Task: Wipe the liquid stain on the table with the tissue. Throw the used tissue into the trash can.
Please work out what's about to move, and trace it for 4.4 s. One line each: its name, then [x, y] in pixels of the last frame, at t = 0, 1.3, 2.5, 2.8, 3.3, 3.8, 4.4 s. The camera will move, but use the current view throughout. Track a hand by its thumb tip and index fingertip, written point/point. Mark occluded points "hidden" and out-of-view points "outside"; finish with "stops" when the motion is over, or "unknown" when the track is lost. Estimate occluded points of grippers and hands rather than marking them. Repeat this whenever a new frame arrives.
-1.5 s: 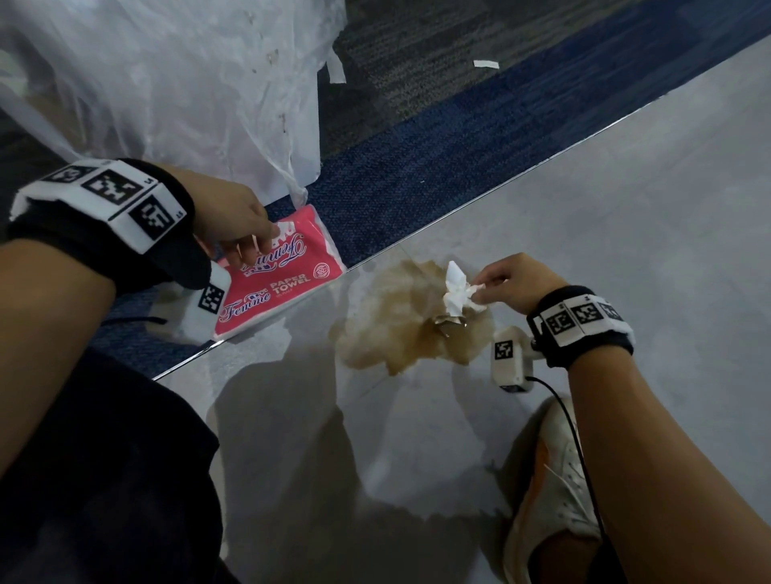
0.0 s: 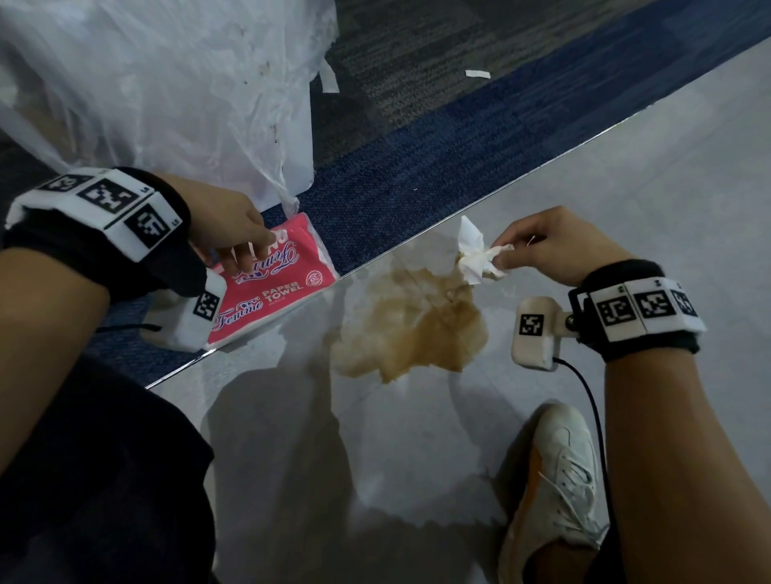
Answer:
brown-stained white tissue with a pointed tip: [473, 258] [486, 221] [489, 211] [502, 178] [474, 63] outside outside
left hand: [275, 239]/[259, 264] [274, 237]/[258, 262] [274, 237]/[263, 262] [270, 236]/[260, 260] [245, 232]/[235, 258] [208, 228]/[204, 256] [212, 230]/[205, 247]
right hand: [493, 262]/[492, 255] [512, 222]/[508, 216] [513, 212]/[509, 206] [527, 174]/[525, 174] [486, 25]/[496, 33] outside [368, 87]/[372, 99]

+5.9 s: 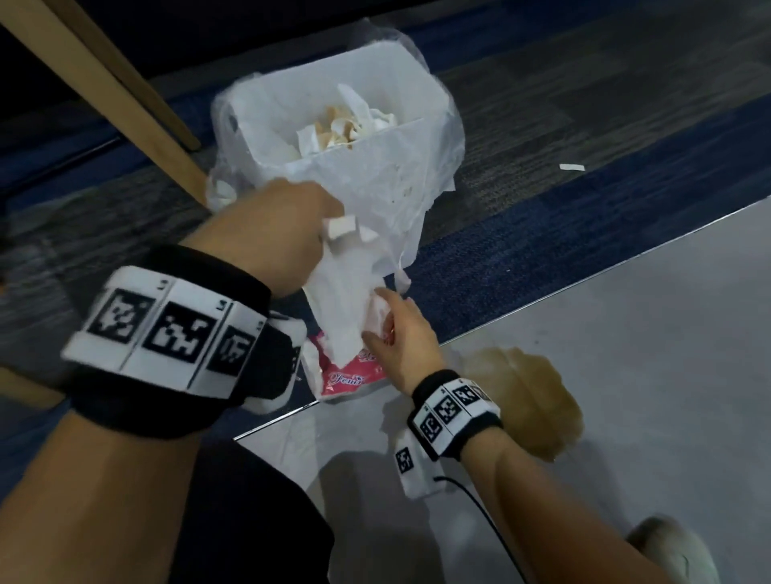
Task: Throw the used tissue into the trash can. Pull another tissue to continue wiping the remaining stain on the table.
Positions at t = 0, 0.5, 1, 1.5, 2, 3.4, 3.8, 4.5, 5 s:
white tissue wad: [342, 283] [299, 252] [348, 294] [526, 281] [539, 286] [525, 296] [542, 303] [511, 346] [396, 408]
left hand: [302, 223]/[333, 242] [288, 140]/[256, 165] [383, 277]/[361, 290] [524, 270]/[542, 254] [544, 276]/[532, 277] [535, 300]/[526, 281] [545, 297]/[529, 280] [450, 337]/[434, 344] [441, 328]/[426, 335]
right hand: [363, 336]/[372, 295] [360, 323]/[357, 332] [371, 264]/[361, 245] [523, 285]/[508, 241] [533, 301]/[531, 276] [550, 315]/[541, 290] [551, 321]/[561, 288] [524, 342]/[513, 337] [407, 414]/[399, 401]

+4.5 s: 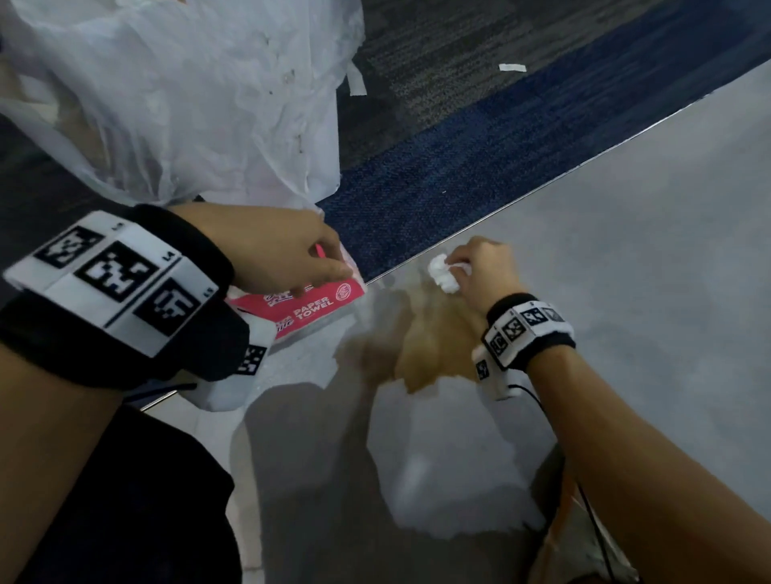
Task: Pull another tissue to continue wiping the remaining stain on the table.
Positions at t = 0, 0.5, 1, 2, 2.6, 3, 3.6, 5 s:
white tissue wad: [445, 273] [325, 353] [436, 300] [466, 289] [477, 301] [471, 266] [493, 273] [379, 345]
left hand: [358, 268]/[345, 278] [347, 258]/[336, 269] [349, 258]/[336, 271] [353, 257]/[345, 271] [361, 262]/[351, 278] [365, 268]/[352, 286] [375, 274]/[363, 289] [363, 270]/[353, 282]
right hand: [458, 268]/[447, 263] [337, 358]/[329, 345] [453, 304]/[438, 298] [483, 288]/[471, 282] [494, 299]/[483, 295] [492, 264]/[478, 259] [516, 269]/[498, 264] [392, 354]/[379, 351]

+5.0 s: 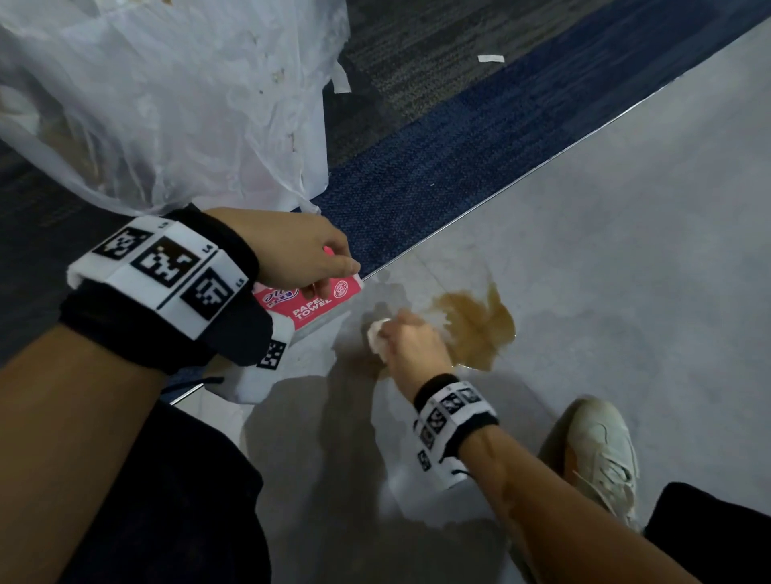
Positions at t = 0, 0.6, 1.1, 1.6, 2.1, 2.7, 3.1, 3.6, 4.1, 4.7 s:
white tissue wad: [379, 338] [428, 337] [368, 351] [395, 354] [423, 364] [418, 347] [416, 350] [465, 331] [468, 353] [475, 351]
left hand: [362, 264]/[353, 277] [368, 265]/[355, 280] [362, 271]/[352, 288] [370, 267]/[358, 283] [374, 271]/[361, 290] [377, 271]/[365, 286] [383, 277]/[371, 292] [383, 275]/[369, 291] [388, 284]/[371, 299] [468, 252]/[435, 273]
right hand: [393, 347]/[380, 345] [446, 346]/[432, 342] [375, 352]/[365, 336] [412, 376]/[400, 364] [451, 389]/[442, 380] [436, 370]/[427, 360] [443, 377]/[430, 365] [478, 336]/[464, 335] [499, 387]/[482, 375] [492, 358]/[476, 360]

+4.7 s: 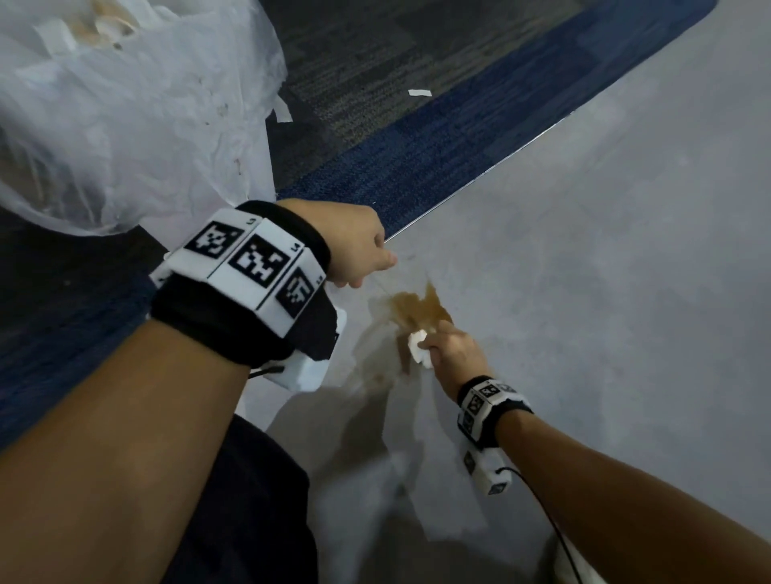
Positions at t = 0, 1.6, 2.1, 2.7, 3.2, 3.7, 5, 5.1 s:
white tissue wad: [419, 348] [335, 373] [421, 329] [428, 342] [446, 328] [426, 283] [455, 321] [451, 326]
right hand: [434, 353]/[421, 356] [353, 383]/[343, 379] [437, 335]/[423, 330] [445, 347]/[430, 348] [460, 325]/[447, 330] [433, 277]/[429, 279] [466, 316]/[460, 318] [462, 322]/[456, 323]

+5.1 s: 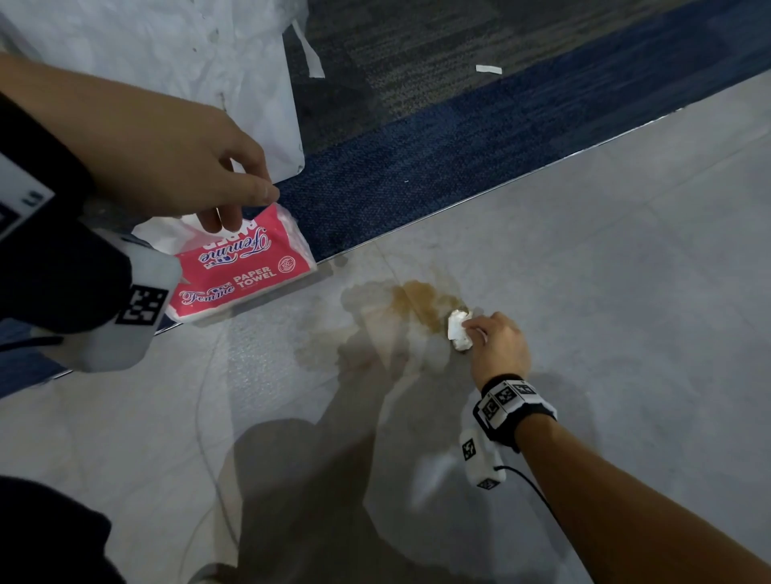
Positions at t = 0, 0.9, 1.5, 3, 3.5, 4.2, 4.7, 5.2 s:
white tissue wad: [459, 330] [404, 317] [413, 286] [388, 309] [446, 302] [450, 302] [386, 328] [415, 306]
left hand: [278, 185]/[273, 199] [264, 185]/[257, 204] [267, 183]/[260, 204] [287, 183]/[272, 210] [290, 183]/[275, 209] [296, 189]/[281, 210] [290, 194]/[270, 218] [270, 196]/[249, 218]
right hand: [471, 328]/[465, 328] [416, 314]/[407, 313] [425, 283]/[416, 282] [402, 306]/[390, 305] [459, 300]/[451, 301] [459, 302]/[451, 302] [403, 328]/[390, 324] [429, 303]/[423, 299]

